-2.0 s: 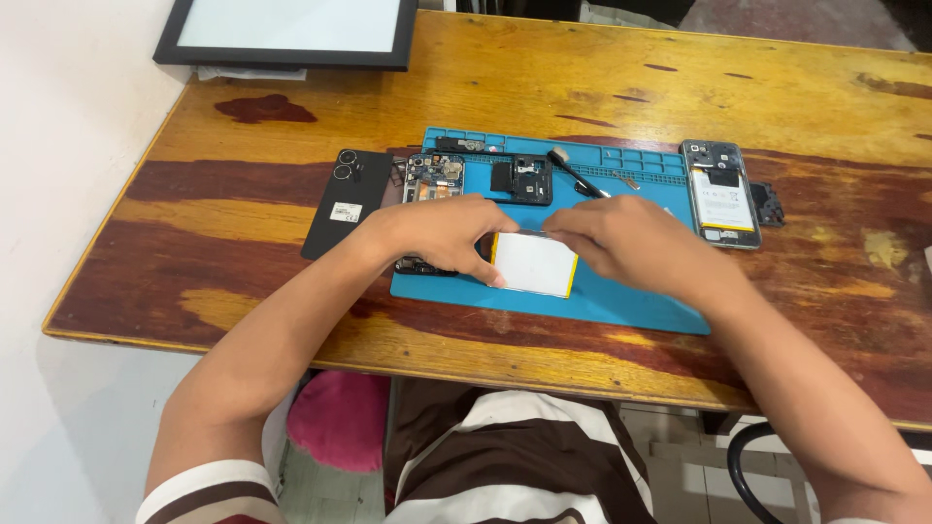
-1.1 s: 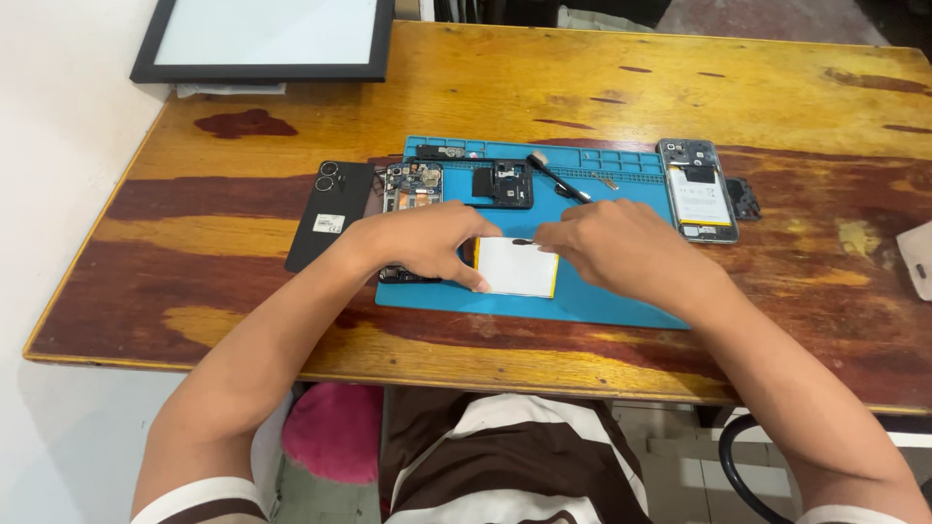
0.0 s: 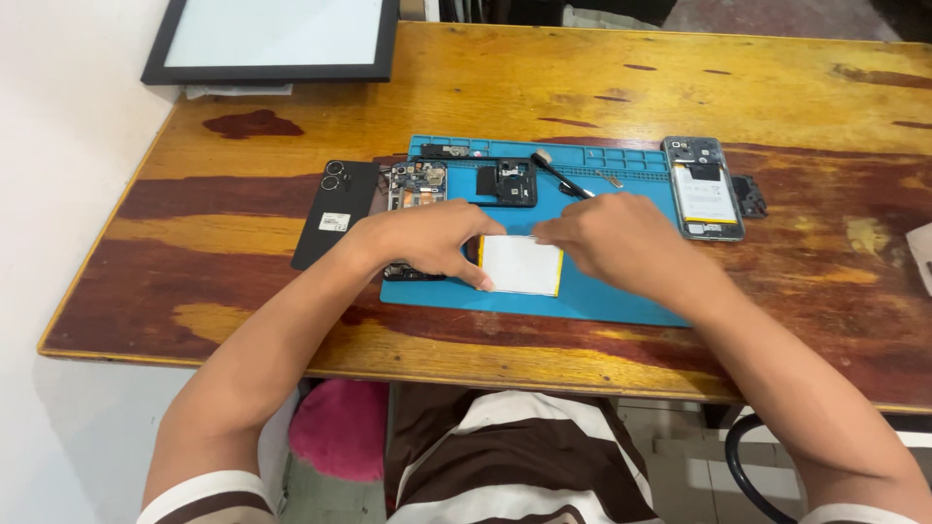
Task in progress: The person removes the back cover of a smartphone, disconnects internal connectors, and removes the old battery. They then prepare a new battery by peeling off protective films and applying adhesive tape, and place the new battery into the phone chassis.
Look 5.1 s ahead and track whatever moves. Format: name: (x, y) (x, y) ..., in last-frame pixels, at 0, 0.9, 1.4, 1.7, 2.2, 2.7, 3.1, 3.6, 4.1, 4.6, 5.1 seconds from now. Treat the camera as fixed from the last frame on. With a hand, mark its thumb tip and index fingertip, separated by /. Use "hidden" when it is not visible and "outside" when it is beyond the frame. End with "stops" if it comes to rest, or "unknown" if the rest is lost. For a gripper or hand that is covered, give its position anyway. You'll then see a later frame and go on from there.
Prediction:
flat metal pry tool: (539, 240) (561, 236) (570, 234) (563, 236) (566, 235) (588, 236) (578, 239) (555, 237) (527, 268) (526, 267) (514, 266)
left hand: (485, 293)/(493, 262) (493, 290)/(502, 260) (489, 291)/(495, 260) (484, 291)/(491, 260) (488, 292)/(500, 264) (492, 293)/(501, 256) (494, 296)/(521, 243) (491, 302)/(502, 218) (475, 303)/(477, 245) stops
right hand: (560, 243)/(539, 235) (568, 240)/(554, 233) (560, 243)/(547, 236) (562, 242)/(548, 236) (556, 245)/(546, 241) (585, 243)/(573, 236) (582, 248)/(561, 244) (579, 241)/(554, 234) (555, 267)/(511, 265) (563, 268)/(517, 267) (546, 271)/(505, 267)

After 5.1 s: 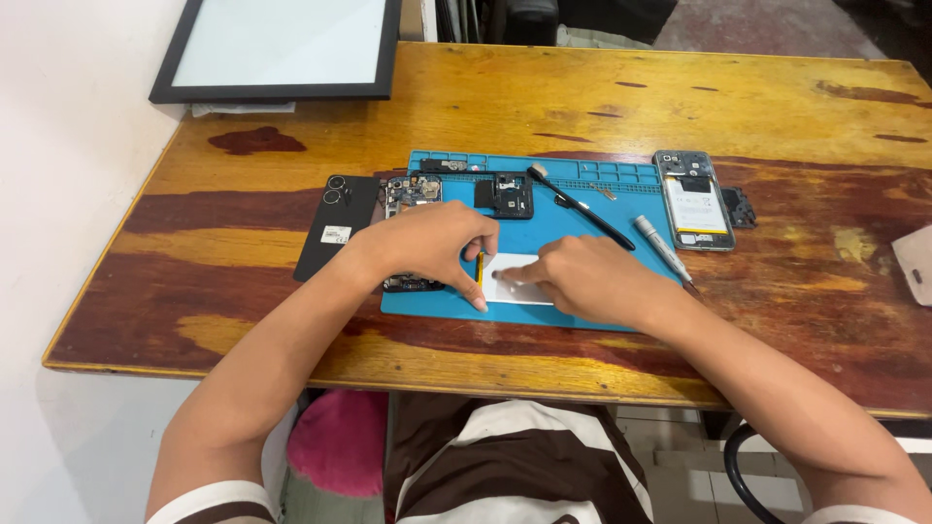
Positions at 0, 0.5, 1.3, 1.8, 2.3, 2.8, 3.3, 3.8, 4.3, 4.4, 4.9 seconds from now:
flat metal pry tool: (513, 277) (509, 279) (516, 268) (516, 266) (519, 272) (555, 262) (564, 265) (581, 279) (580, 282) (577, 281) (588, 270)
left hand: (476, 314)/(479, 256) (479, 312)/(480, 257) (478, 313)/(488, 251) (479, 313)/(489, 251) (478, 314)/(485, 252) (483, 314)/(500, 242) (487, 318)/(511, 251) stops
right hand: (543, 282)/(503, 278) (542, 287)/(500, 283) (529, 271)/(522, 263) (525, 280)/(521, 275) (526, 279)/(524, 275) (562, 268)/(551, 258) (575, 272)/(550, 270) (584, 286)/(554, 283) (583, 292)/(556, 291) (584, 292)/(551, 290) (584, 280)/(571, 271)

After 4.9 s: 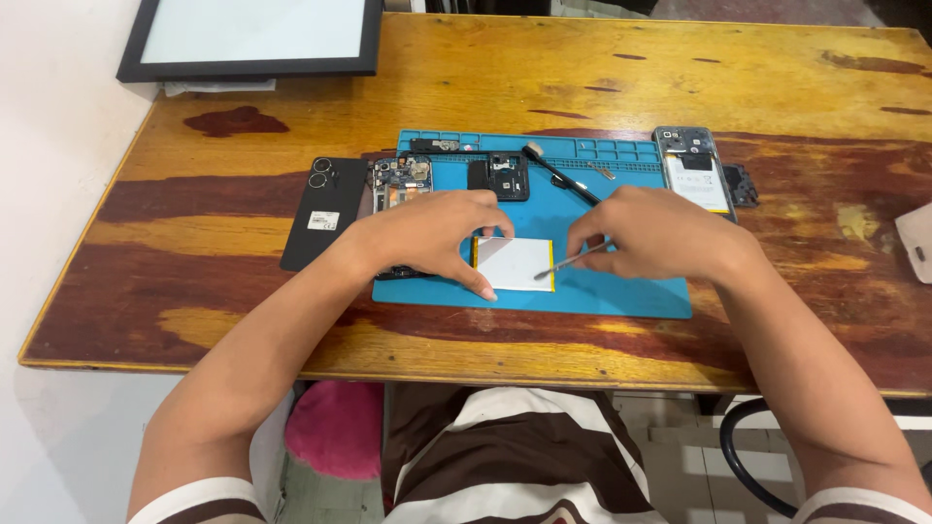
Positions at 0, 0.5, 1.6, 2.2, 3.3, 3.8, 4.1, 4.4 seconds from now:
flat metal pry tool: (585, 253) (569, 215) (593, 228) (593, 228) (567, 234) (577, 240) (576, 245) (559, 248)
black-handled cleaning brush: (571, 182) (571, 182) (576, 188) (562, 239) (556, 231) (561, 234) (563, 239) (554, 238)
left hand: (488, 303)/(506, 236) (491, 261)/(500, 251) (469, 308)/(482, 244) (466, 309)/(469, 246) (477, 309)/(478, 244) (476, 311)/(480, 245) stops
right hand: (582, 263)/(568, 254) (578, 227)/(585, 220) (593, 203)/(598, 193) (601, 226)/(600, 231) (595, 231)/(594, 237) (588, 241)/(588, 246) (589, 246)/(612, 255) (568, 249)/(615, 258)

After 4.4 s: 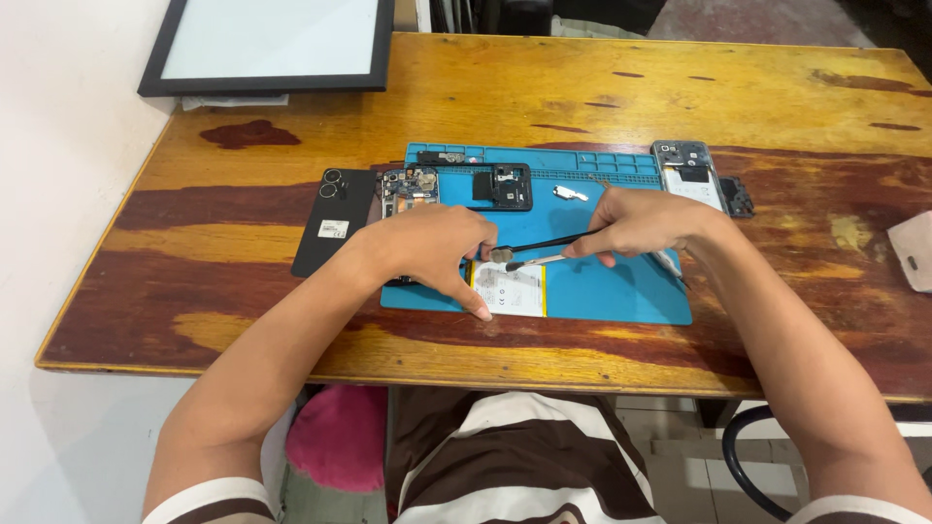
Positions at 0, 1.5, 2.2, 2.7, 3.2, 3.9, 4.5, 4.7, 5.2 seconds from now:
white phone battery with yellow edges: (508, 288) (509, 290) (507, 289) (505, 289) (505, 289) (506, 290) (491, 241) (495, 242) (493, 234)
flat metal pry tool: (561, 258) (541, 262) (571, 259) (568, 262) (579, 280) (570, 238) (588, 223) (591, 221) (622, 120)
black-handled cleaning brush: (559, 240) (546, 246) (573, 245) (574, 247) (582, 264) (563, 239) (584, 228) stops
left hand: (478, 324)/(477, 258) (479, 324)/(479, 252) (477, 323)/(476, 256) (475, 325)/(473, 257) (474, 324)/(472, 257) (480, 309)/(471, 261) (508, 219)/(515, 195) (517, 239)/(514, 212) (508, 230)/(501, 209)
right hand: (570, 258)/(615, 267) (550, 265)/(604, 275) (579, 267)/(638, 267) (577, 269)/(637, 268) (590, 281)/(641, 276) (586, 247)/(589, 242) (595, 235)/(596, 217) (597, 219)/(595, 216) (621, 138)/(626, 142)

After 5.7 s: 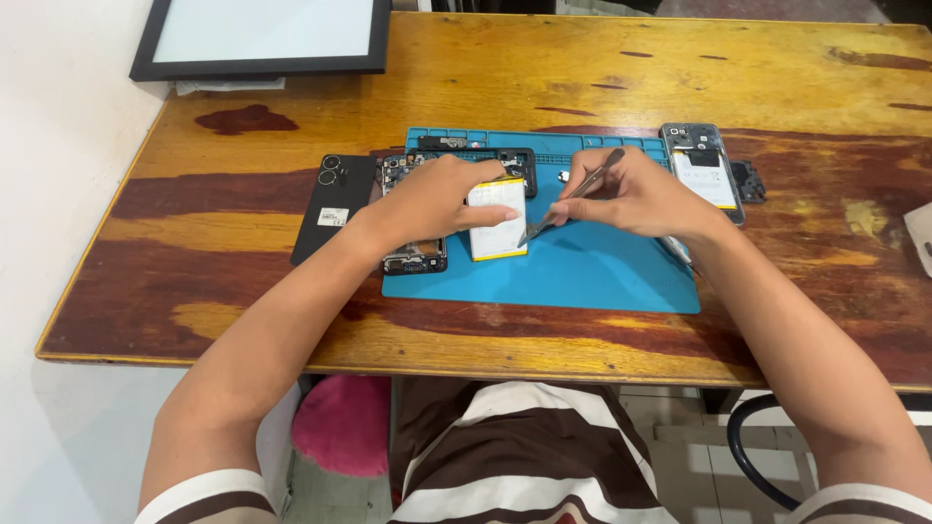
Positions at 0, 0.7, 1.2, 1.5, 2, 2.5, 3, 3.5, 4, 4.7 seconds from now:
flat metal pry tool: (572, 196) (550, 215) (543, 223) (536, 226) (551, 217) (558, 207) (543, 221) (546, 218) (538, 225) (545, 220)
right hand: (559, 212)/(566, 210) (542, 229)/(545, 232) (538, 237)/(547, 238) (529, 239)/(545, 238) (538, 234)/(546, 235) (546, 221)/(552, 225) (531, 236)/(537, 236) (536, 230)/(542, 232) (526, 240)/(532, 240) (533, 236)/(539, 236)

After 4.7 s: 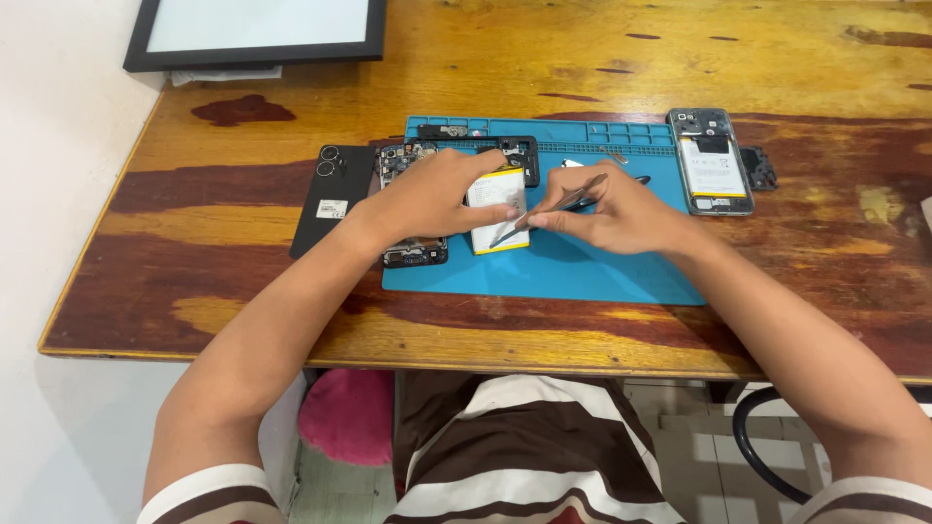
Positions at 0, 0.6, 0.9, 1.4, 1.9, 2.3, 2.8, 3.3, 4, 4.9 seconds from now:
white phone battery with yellow edges: (498, 211) (497, 211) (498, 212) (497, 212) (496, 163) (454, 204) (474, 219) (491, 232) stops
flat metal pry tool: (548, 210) (551, 210) (567, 196) (560, 201) (613, 144) (590, 155) (580, 181) (583, 185) (583, 185) (573, 199)
left hand: (512, 216)/(498, 185) (512, 217)/(496, 184) (510, 215)/(498, 184) (512, 216)/(497, 183) (508, 163)/(506, 146) (481, 202)/(469, 170) (497, 213)/(504, 195) (514, 228)/(534, 202) stops
right hand: (536, 226)/(542, 227) (541, 224)/(542, 227) (552, 215)/(553, 217) (548, 219)/(548, 218) (591, 154)/(598, 148) (578, 168)/(572, 157) (562, 194)/(553, 195) (575, 195)/(568, 196) (568, 200)/(562, 199) (564, 213)/(554, 209)

